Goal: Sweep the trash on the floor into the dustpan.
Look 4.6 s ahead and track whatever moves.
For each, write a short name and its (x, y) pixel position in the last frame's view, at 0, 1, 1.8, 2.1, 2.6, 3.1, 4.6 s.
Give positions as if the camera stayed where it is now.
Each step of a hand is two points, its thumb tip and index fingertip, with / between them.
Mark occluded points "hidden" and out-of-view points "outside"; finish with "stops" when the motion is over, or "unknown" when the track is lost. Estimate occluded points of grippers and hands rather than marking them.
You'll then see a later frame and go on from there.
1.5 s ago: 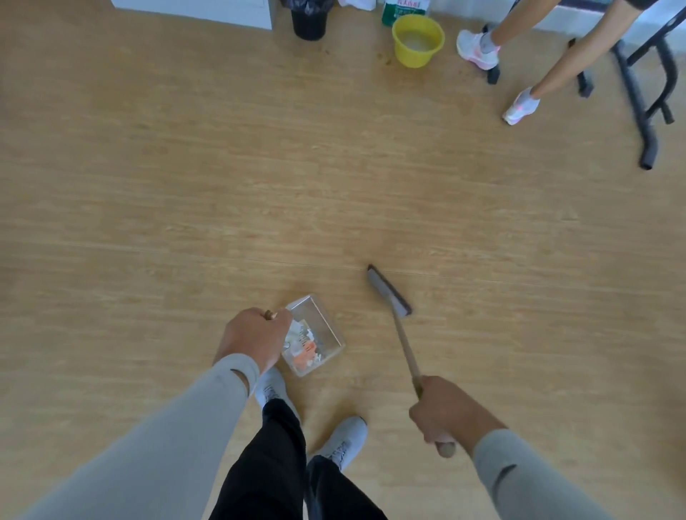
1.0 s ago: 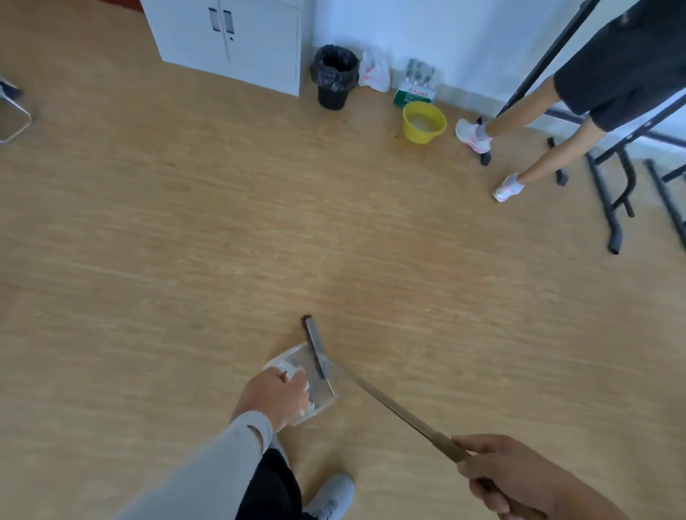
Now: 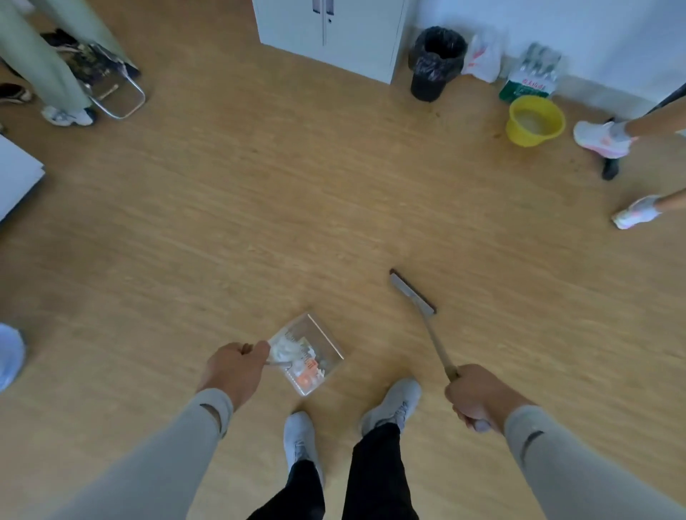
clear long-handled dustpan: (305, 354) (296, 350) (286, 347) (279, 320) (280, 305) (275, 310) (408, 303)
long-handled broom: (437, 343) (398, 318) (408, 299) (392, 227) (347, 268) (399, 271) (604, 416)
pile of white and orange paper scraps: (299, 360) (291, 358) (280, 356) (277, 327) (278, 311) (271, 317) (401, 312)
left hand: (262, 342)/(257, 371) (257, 337)/(252, 363) (244, 343)/(242, 372) (218, 327)/(223, 351) (223, 306)/(230, 335) (224, 307)/(233, 333) (343, 283)/(331, 312)
right hand: (469, 399)/(460, 406) (416, 375)/(416, 368) (454, 340)/(451, 337) (415, 254)/(414, 263) (393, 307)/(382, 290) (473, 303)/(460, 289) (622, 508)/(615, 516)

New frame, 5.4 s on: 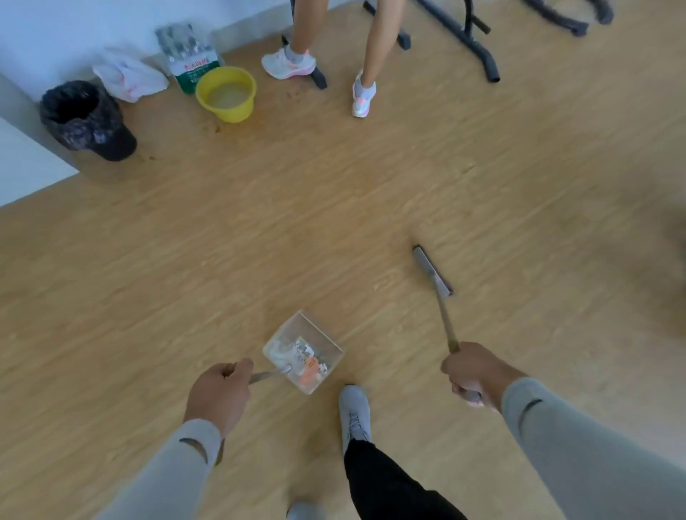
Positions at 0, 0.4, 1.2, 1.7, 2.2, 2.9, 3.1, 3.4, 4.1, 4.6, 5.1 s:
clear long-handled dustpan: (303, 352) (292, 343) (241, 263) (220, 258) (231, 238) (239, 197) (240, 187) (240, 186) (220, 182) (214, 178) (196, 174)
long-handled broom: (445, 314) (364, 353) (323, 252) (286, 262) (320, 197) (302, 160) (306, 134) (312, 135) (306, 161) (302, 175) (290, 136)
pile of white and orange paper scraps: (301, 362) (293, 352) (237, 269) (214, 264) (225, 244) (235, 202) (239, 193) (238, 191) (217, 189) (212, 186) (196, 181)
left hand: (242, 361)/(244, 388) (238, 348)/(237, 376) (191, 247)/(190, 269) (187, 247)/(179, 267) (181, 244)/(178, 267) (178, 201)/(176, 223) (182, 188)/(185, 209) (191, 180)/(194, 203) (189, 178)/(194, 196) (189, 173)/(192, 191) (180, 172)/(179, 189)
right hand: (461, 371)/(453, 367) (431, 417)/(414, 400) (328, 299)/(336, 292) (334, 299)/(330, 273) (334, 240)/(335, 244) (342, 191)/(339, 184) (331, 167)/(332, 171) (336, 169)/(334, 179) (359, 164)/(354, 164) (329, 191)/(326, 191) (346, 128)/(337, 128)

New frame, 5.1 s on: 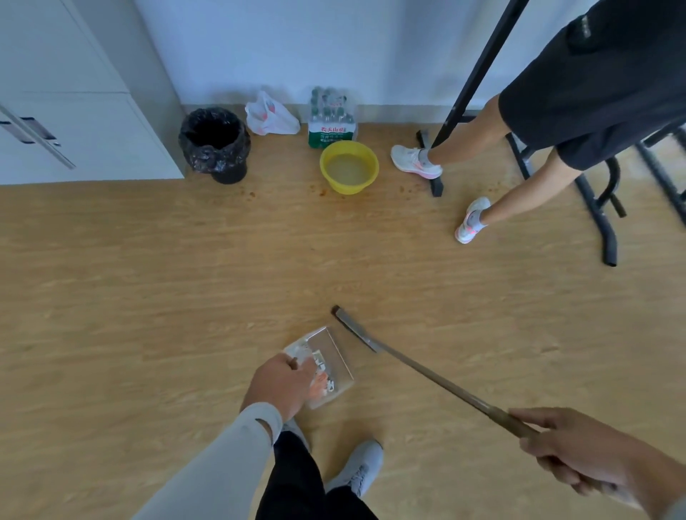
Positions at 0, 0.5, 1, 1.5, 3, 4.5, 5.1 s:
clear long-handled dustpan: (322, 367) (327, 359) (285, 332) (222, 306) (213, 170) (193, 181) (192, 175)
long-handled broom: (442, 382) (402, 387) (402, 289) (309, 322) (287, 101) (266, 163) (276, 111)
pile of white and orange paper scraps: (318, 376) (323, 369) (279, 339) (220, 314) (210, 176) (192, 188) (192, 182)
left hand: (307, 357)/(298, 378) (310, 348)/(303, 369) (215, 325)/(216, 355) (197, 301)/(198, 327) (167, 172)/(179, 194) (153, 184)/(164, 205) (149, 175)/(162, 200)
right hand: (528, 450)/(506, 418) (452, 458)/(434, 439) (445, 331)/(439, 328) (343, 364)/(343, 349) (319, 113)/(318, 115) (303, 171)/(293, 180) (328, 99)/(318, 99)

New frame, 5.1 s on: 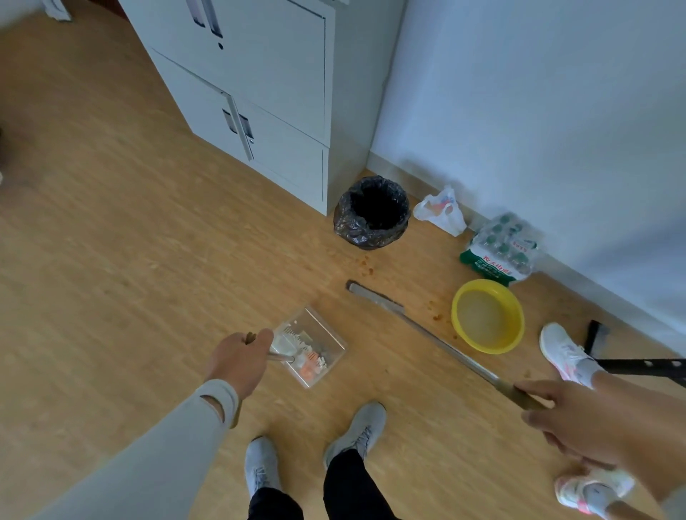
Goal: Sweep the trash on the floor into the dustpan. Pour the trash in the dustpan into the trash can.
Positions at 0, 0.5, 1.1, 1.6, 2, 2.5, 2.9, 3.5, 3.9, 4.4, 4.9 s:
clear long-handled dustpan: (307, 347) (324, 319) (310, 318) (282, 330) (252, 321) (204, 315) (195, 328) (197, 340) (256, 341) (380, 345) (438, 330)
long-handled broom: (448, 347) (415, 340) (459, 348) (353, 359) (342, 294) (278, 285) (278, 348) (328, 362) (416, 411) (531, 457) (599, 436)
pile of white and orange paper scraps: (301, 356) (319, 326) (305, 325) (274, 339) (246, 329) (201, 324) (194, 339) (190, 353) (248, 356) (378, 365) (442, 349)
left hand: (265, 328)/(260, 357) (281, 288)/(280, 315) (269, 298)/(265, 325) (253, 320)/(245, 345) (191, 315)/(190, 343) (171, 311)/(175, 335) (173, 319)/(174, 341) (149, 335)/(139, 360) (184, 319)/(173, 352) (218, 343)/(223, 358) (256, 325)/(256, 340)
right hand: (529, 415)/(513, 385) (438, 386)/(429, 383) (499, 413)/(486, 405) (378, 434)/(372, 418) (395, 360)/(379, 339) (306, 329)/(304, 316) (352, 391)/(334, 368) (390, 449)/(374, 432) outside outside outside

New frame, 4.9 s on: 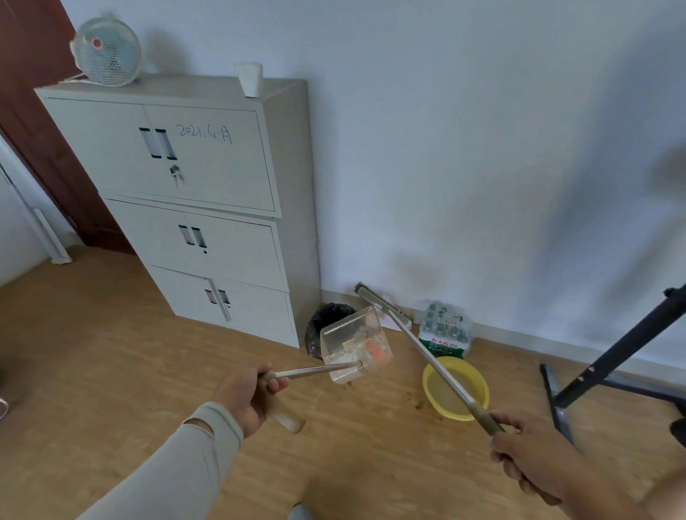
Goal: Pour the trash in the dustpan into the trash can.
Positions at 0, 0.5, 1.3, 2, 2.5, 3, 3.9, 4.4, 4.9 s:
clear long-handled dustpan: (356, 344) (320, 306) (299, 290) (310, 286) (306, 283) (305, 281) stops
long-handled broom: (434, 362) (376, 309) (344, 281) (347, 268) (342, 265) (334, 264) (319, 262) stops
pile of white and orange paper scraps: (361, 353) (326, 308) (305, 287) (316, 284) (309, 281) (308, 280) stops
left hand: (269, 369)/(271, 374) (266, 336)/(265, 337) (268, 316)/(273, 316) (280, 317)/(282, 316) (277, 318)/(274, 316) (275, 321)/(275, 317) (277, 322)/(279, 322) stops
right hand: (497, 450)/(483, 420) (421, 364)/(410, 354) (384, 308)/(379, 304) (384, 280)/(383, 284) (383, 281)/(383, 285) (370, 279)/(366, 277) (354, 271)/(351, 274) (358, 276)/(354, 280) (356, 275)/(348, 276)

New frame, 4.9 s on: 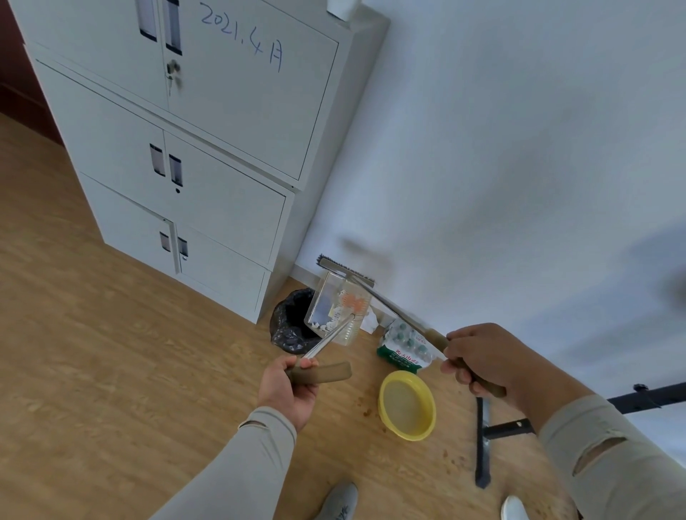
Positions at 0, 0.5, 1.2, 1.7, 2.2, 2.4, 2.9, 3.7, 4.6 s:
clear long-handled dustpan: (339, 308) (336, 309) (338, 303) (342, 302) (345, 300) (342, 301) (336, 304) (310, 297) (315, 292)
long-handled broom: (401, 313) (390, 309) (391, 304) (397, 303) (402, 304) (398, 303) (391, 305) (360, 292) (357, 288)
pile of white and orange paper scraps: (343, 309) (341, 308) (326, 311) (322, 316) hidden hidden hidden hidden hidden
left hand: (301, 361)/(300, 355) (300, 366)/(296, 362) (299, 358)/(299, 354) (306, 356)/(307, 352) (307, 356)/(308, 351) (307, 356)/(308, 351) (303, 362)/(302, 356) (285, 360)/(282, 357) (288, 366)/(286, 362)
right hand: (454, 357)/(443, 354) (440, 351)/(430, 348) (441, 341)/(431, 342) (446, 340)/(435, 344) (451, 342)/(441, 343) (449, 342)/(439, 343) (442, 343)/(432, 338) (416, 323)/(404, 314) (416, 326)/(403, 318)

